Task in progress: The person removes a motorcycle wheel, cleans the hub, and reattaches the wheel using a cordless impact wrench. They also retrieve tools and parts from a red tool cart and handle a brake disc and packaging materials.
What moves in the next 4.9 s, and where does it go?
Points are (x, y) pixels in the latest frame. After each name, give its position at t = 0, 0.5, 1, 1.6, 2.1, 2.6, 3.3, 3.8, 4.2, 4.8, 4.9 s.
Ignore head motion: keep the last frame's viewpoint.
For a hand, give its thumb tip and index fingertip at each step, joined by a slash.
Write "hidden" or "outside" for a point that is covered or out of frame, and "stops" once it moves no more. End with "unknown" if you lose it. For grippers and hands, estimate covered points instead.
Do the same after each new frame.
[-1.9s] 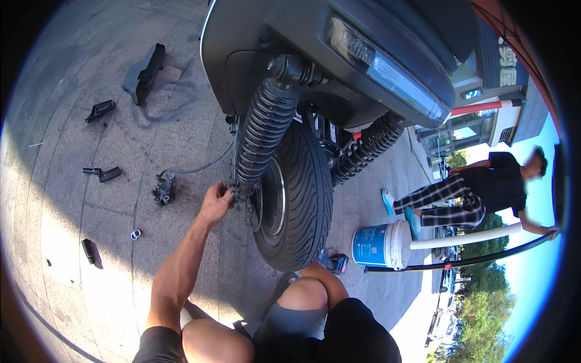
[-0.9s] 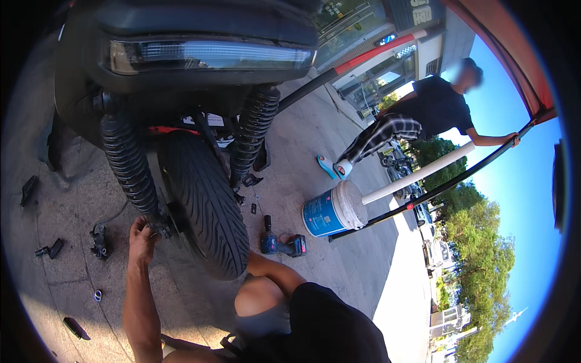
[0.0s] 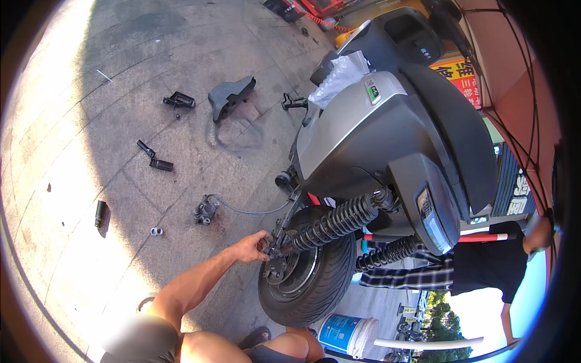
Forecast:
scooter wheel with black tire and brake disc: (307, 266) (307, 266) (305, 264) (297, 272) (295, 283) (286, 283) (314, 286) (314, 286) (318, 292) (321, 299) (323, 299)
black brake caliper mounting bracket: hidden hidden hidden (257, 263) (251, 273) (260, 279) (274, 288) (277, 290) (279, 291) (279, 293) (286, 296)
left hand: (268, 261)/(272, 241) (262, 240)/(263, 242) (254, 231)/(251, 247) (246, 249)/(244, 262) (242, 269)/(243, 280) (246, 277)/(239, 284) (261, 280)/(259, 295) (276, 290)/(266, 284) (269, 296)/(263, 286) (265, 292)/(262, 285) (265, 289)/(261, 284)
right hand: (250, 328)/(247, 324) (287, 312)/(283, 309) (321, 268)/(317, 268) (322, 270)/(312, 274) (315, 271)/(307, 276) (332, 320)/(336, 297) (312, 335)/(348, 312) (319, 322)/(355, 302) (319, 321)/(354, 302) (315, 319)/(353, 300) (315, 318)/(352, 299)

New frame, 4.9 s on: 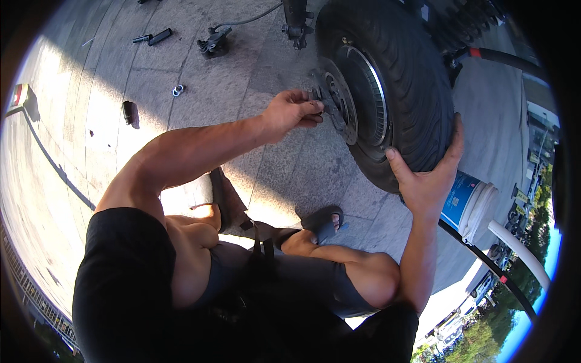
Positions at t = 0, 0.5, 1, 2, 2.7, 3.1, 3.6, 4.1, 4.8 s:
small flat metal axle plate: (317, 96) (317, 100) (316, 95) (273, 95) (186, 102) stops
left hand: (319, 108)/(317, 105) (316, 104)/(319, 104) (324, 109)/(319, 106) (280, 106)/(275, 107) (305, 95)/(302, 101) (325, 101)/(321, 106) (327, 94)/(325, 105) (337, 101)/(329, 100) (331, 102)/(328, 103)

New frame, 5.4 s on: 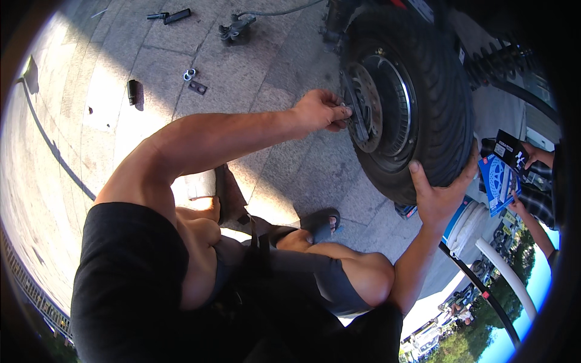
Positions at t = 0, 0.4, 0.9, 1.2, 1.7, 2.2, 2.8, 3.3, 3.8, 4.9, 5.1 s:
black brake caliper mounting bracket: (356, 109) (358, 108) (359, 99) (358, 101) (354, 101) (355, 98) (353, 100) (345, 101) (337, 101) (158, 83) (156, 87)
left hand: (350, 111)/(343, 109) (352, 115)/(344, 117) (350, 106)/(342, 106) (352, 102)/(344, 97) (338, 97)/(335, 98) (353, 101)/(342, 94) (359, 92)/(343, 86) (354, 96)/(340, 82) (349, 103)/(331, 82) (169, 91)/(150, 77) (158, 100)/(143, 85)
right hand: (416, 162)/(475, 143) (418, 161)/(475, 142) (427, 155)/(483, 134) (431, 146)/(487, 128) (426, 149)/(484, 128) (425, 147)/(486, 127) (422, 150)/(485, 126) (425, 147)/(482, 121) (424, 150)/(481, 124) (437, 159)/(480, 144) (438, 160)/(480, 146)

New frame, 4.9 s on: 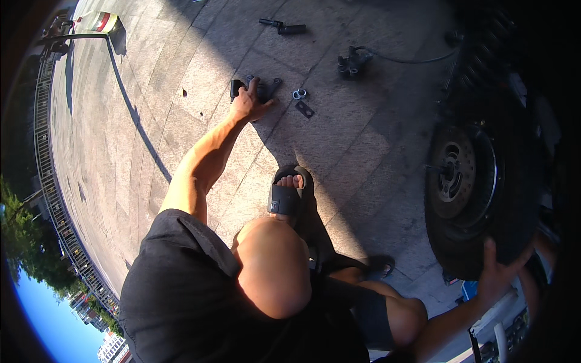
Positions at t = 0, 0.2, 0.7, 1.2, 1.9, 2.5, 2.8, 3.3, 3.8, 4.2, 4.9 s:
scooter wheel with black tire and brake disc: (483, 181) (482, 181) (483, 181) (485, 185) (485, 185) (474, 190) (482, 208) (484, 214) (481, 209) (480, 204) (475, 188)
left hand: (272, 101)/(255, 81) (259, 107)/(247, 87) (259, 103)/(255, 96) (323, 120)/(320, 105) (447, 130)/(439, 140) (432, 134)/(432, 151) (432, 154)/(433, 164) (425, 183)/(435, 189) (419, 185)/(430, 188) (429, 180)/(428, 173) (429, 174)/(432, 179)
right hand: (494, 242)/(531, 236) (495, 243)/(530, 237) (493, 242)/(532, 234) (486, 238)/(535, 223) (482, 238)/(533, 224) (452, 263)/(501, 260) (468, 272)/(505, 264) (483, 274)/(519, 253) (482, 272)/(522, 245) (479, 264)/(520, 237) (460, 265)/(468, 263)

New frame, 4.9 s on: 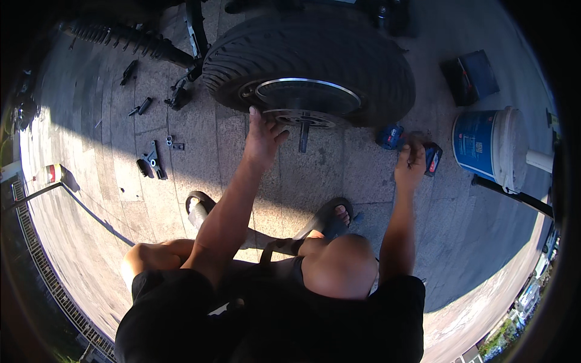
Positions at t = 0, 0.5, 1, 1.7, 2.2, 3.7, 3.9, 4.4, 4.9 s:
scooter wheel with black tire and brake disc: (309, 73) (284, 110) stops
blue cordless impact wrench: (409, 147) (407, 146) (371, 216) (309, 203) (300, 198) (292, 173) stops
black deep impact socket: hidden hidden (336, 198) (166, 155) (170, 167) stops
left hand: (248, 109)/(277, 107) (259, 145)/(258, 144) (334, 204)/(346, 187) (176, 155)/(168, 147) (243, 209)/(246, 197) (263, 252)/(265, 252) (270, 244)/(272, 239) (269, 244)/(272, 238) (270, 240)/(273, 235)
right hand: (404, 145)/(413, 135) (400, 149)/(406, 129) (369, 233)/(368, 206) (304, 225)/(301, 202) (294, 213)/(290, 183) (272, 235)/(270, 219) (293, 243)/(284, 224) (287, 247)/(281, 223) (276, 246)/(276, 225)

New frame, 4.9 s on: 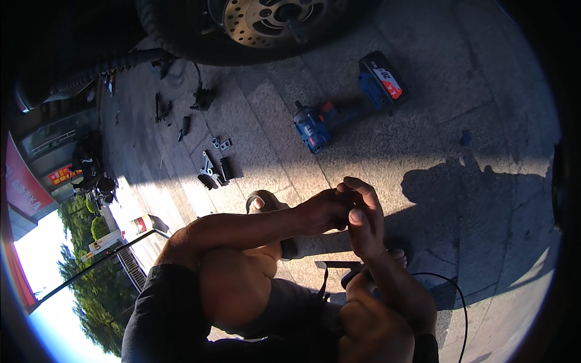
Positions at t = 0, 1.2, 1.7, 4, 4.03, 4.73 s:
left hand: (352, 209)/(357, 203) (188, 281)/(187, 274) (150, 262)/(153, 262) (61, 73)/(66, 63) (58, 72)/(63, 64) (82, 57)/(85, 56)
right hand: (353, 212)/(348, 181) (133, 269)/(154, 251) (135, 256)/(146, 252) (58, 69)/(62, 67) (63, 62)/(67, 61) (87, 27)/(89, 26)

